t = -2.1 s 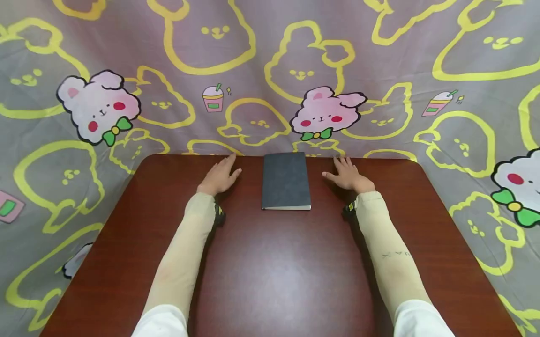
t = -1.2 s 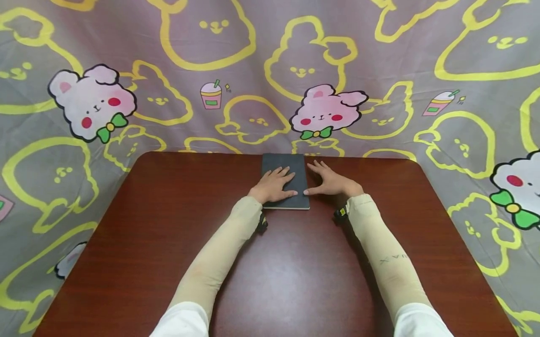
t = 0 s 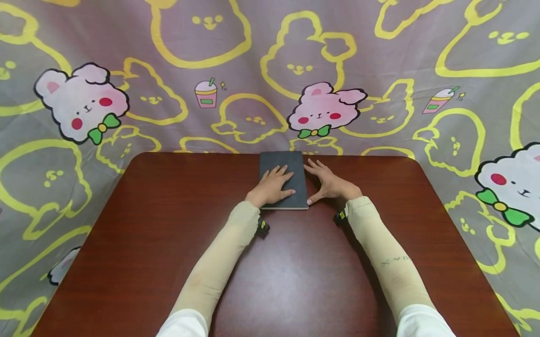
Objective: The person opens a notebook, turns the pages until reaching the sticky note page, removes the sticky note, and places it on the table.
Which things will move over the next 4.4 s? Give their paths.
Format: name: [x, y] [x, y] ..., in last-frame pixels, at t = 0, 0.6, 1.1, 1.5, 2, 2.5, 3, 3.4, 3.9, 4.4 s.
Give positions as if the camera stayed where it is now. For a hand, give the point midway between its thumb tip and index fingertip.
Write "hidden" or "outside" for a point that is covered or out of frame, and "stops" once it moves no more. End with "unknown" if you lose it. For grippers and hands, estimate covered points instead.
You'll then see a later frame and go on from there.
dark-covered notebook with white pages: [283, 180] [283, 179] [283, 178] [283, 181] [280, 181] [268, 182] [260, 181] stops
left hand: [295, 182] [299, 179] [303, 169] [294, 163] [273, 157] [237, 159] [215, 171] [218, 180] [245, 181] [252, 181]

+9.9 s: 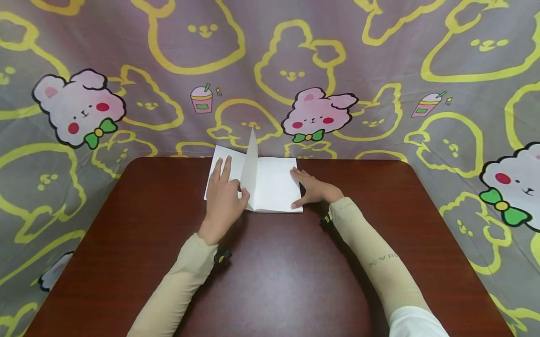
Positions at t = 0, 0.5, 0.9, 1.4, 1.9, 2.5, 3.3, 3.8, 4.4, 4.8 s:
left hand: [239, 190] [234, 179] [226, 181] [206, 195] [204, 205] [217, 192] [255, 181] [249, 184] stops

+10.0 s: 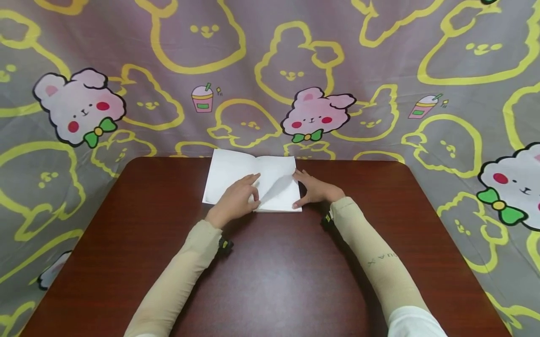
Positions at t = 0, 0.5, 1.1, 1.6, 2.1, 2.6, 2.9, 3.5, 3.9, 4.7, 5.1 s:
left hand: [256, 203] [255, 201] [258, 184] [252, 175] [228, 184] [204, 204] [205, 210] [239, 186] [251, 180] [250, 181] unknown

